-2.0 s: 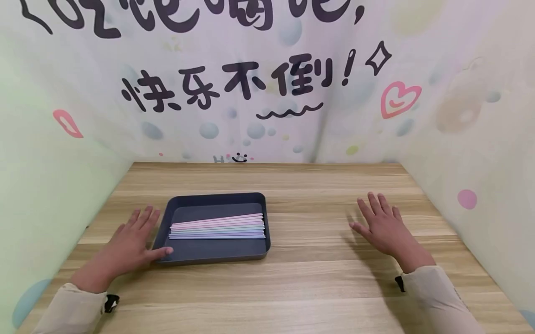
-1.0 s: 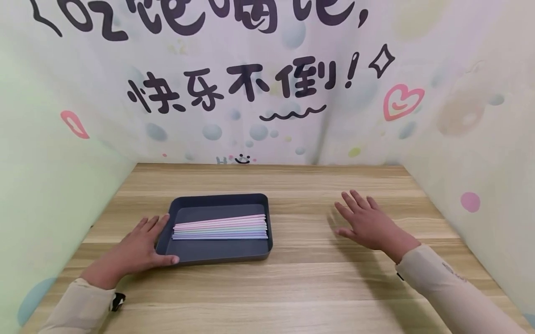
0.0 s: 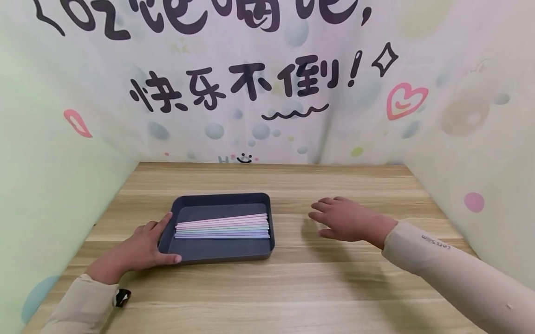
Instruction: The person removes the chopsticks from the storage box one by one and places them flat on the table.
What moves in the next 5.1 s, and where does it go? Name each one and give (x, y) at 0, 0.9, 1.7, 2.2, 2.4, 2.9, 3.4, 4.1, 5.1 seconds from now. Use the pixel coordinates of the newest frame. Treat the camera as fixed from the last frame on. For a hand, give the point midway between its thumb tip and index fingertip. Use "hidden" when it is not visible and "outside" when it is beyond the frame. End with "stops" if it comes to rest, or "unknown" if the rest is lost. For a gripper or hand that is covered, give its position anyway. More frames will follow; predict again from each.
right hand: (314, 224) (282, 216) (251, 214) (239, 213) (234, 212) (228, 211) (224, 216) stops

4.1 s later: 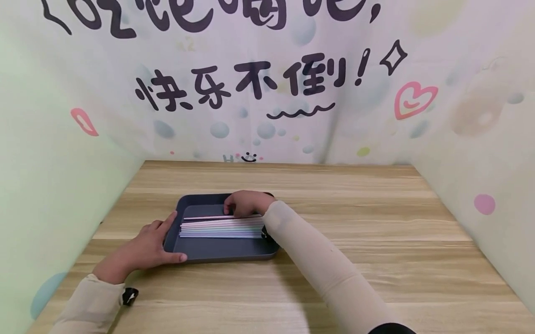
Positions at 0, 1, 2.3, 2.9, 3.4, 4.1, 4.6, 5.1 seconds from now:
pink chopstick: (227, 217) (228, 216) (226, 212) (222, 203) (235, 200) (282, 207) (313, 220) (335, 235)
right hand: (232, 215) (230, 216) (229, 212) (226, 204) (240, 203) (285, 209) (316, 221) (339, 236)

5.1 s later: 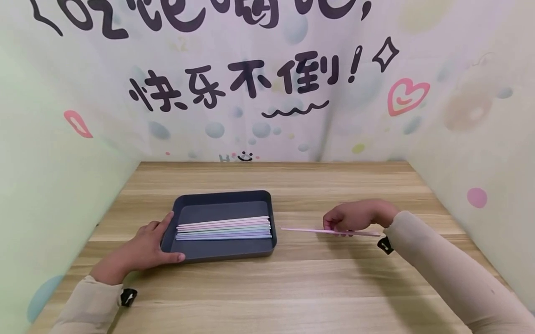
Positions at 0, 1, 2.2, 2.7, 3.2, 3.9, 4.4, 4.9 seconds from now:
pink chopstick: (331, 232) (334, 246) stops
right hand: (335, 232) (338, 244) (337, 243) (336, 244) (336, 243) (309, 230) (276, 220) (257, 212)

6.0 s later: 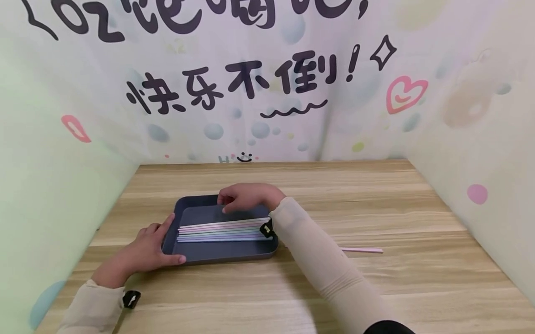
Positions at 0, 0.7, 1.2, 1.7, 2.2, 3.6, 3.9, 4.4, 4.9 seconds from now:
cream-white chopstick: (224, 223) (224, 223) (225, 223) (225, 220) (226, 219) (226, 217) (226, 217) (222, 216) (214, 210)
right hand: (222, 208) (220, 220) (222, 221) (224, 219) (223, 220) (223, 217) (223, 217) (220, 215) (215, 210)

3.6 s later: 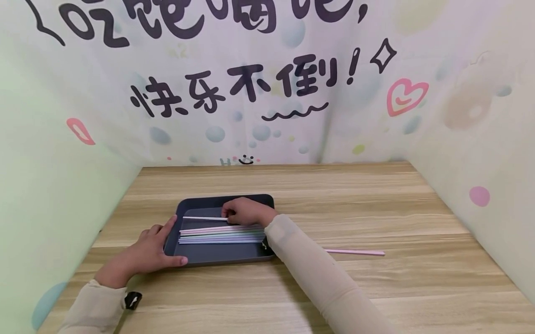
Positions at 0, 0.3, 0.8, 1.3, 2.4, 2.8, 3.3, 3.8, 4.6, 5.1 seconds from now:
cream-white chopstick: (227, 219) (228, 219) (224, 217) (216, 212) (255, 212) (284, 216) (312, 225) (328, 230) (335, 236) (335, 238)
right hand: (225, 219) (225, 219) (222, 217) (217, 211) (256, 211) (282, 215) (309, 225) (325, 229) (335, 235) (334, 236)

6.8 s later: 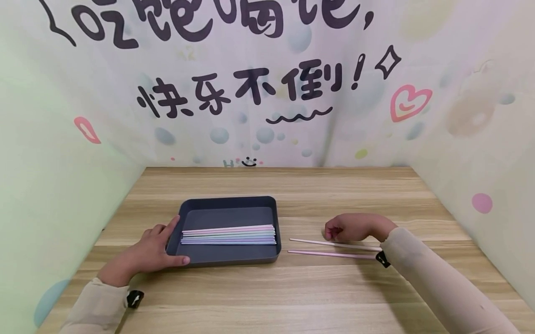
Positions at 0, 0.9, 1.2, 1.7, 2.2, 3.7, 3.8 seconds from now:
right hand: (335, 239) (335, 241) (334, 241) (332, 244) (327, 234) (236, 215) (233, 216)

